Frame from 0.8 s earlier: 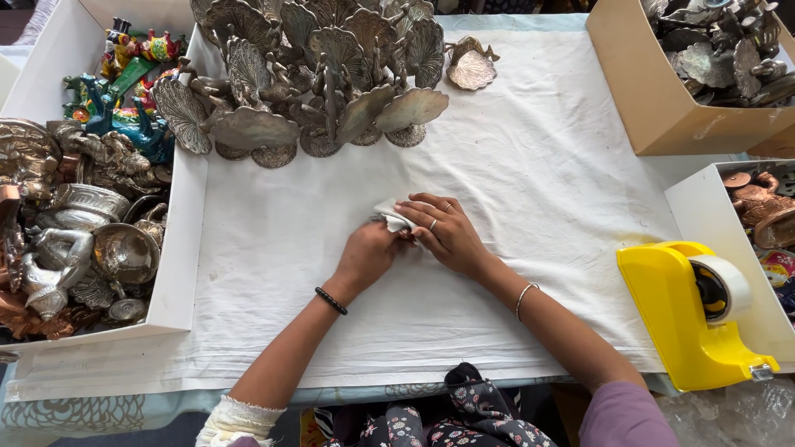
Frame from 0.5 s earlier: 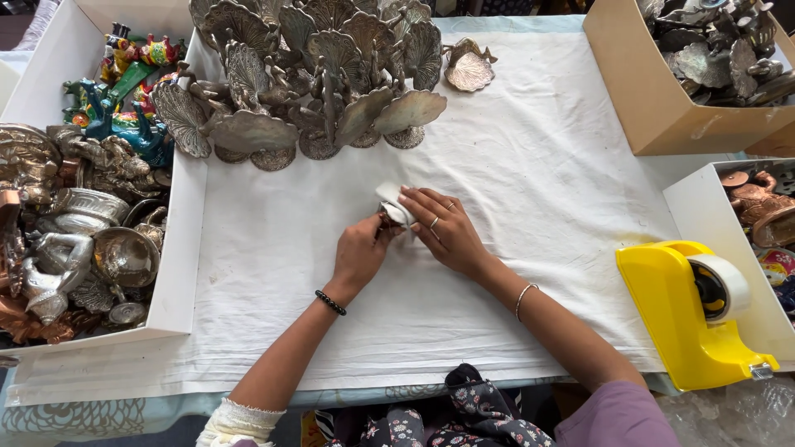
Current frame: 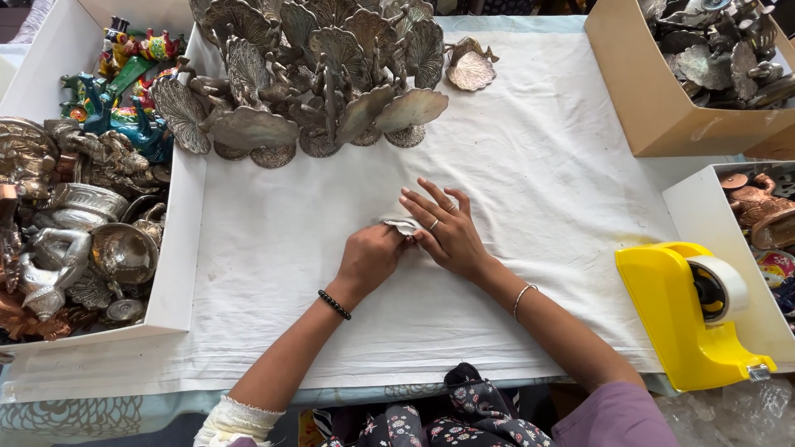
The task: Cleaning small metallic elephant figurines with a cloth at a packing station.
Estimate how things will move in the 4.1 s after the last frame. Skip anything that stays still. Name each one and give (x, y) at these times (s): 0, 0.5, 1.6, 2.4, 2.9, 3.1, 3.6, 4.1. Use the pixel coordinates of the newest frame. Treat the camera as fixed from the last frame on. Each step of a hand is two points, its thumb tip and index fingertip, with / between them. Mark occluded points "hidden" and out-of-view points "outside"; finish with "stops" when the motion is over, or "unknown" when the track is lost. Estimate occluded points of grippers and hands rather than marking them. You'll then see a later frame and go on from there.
small metal figurine: (405, 237) (394, 223) (406, 220) (378, 217) (381, 218) (373, 210) (383, 220) (369, 208)
small white cleaning cloth: (404, 225) (400, 204) (405, 207) (397, 209) (395, 205) (397, 200) (401, 200) (395, 193)
left hand: (411, 242)/(406, 237) (386, 223)/(390, 216) (402, 233)/(406, 222) (383, 217)/(381, 197) (384, 228)/(380, 197) (383, 214)/(378, 195) (383, 226)/(382, 199) (382, 215)/(379, 192)
right hand: (414, 230)/(404, 196) (404, 240)/(402, 192) (411, 233)/(406, 194) (403, 264)/(391, 207) (396, 254)/(395, 198) (400, 245)/(401, 193) (397, 251)/(398, 197) (397, 252)/(399, 196)

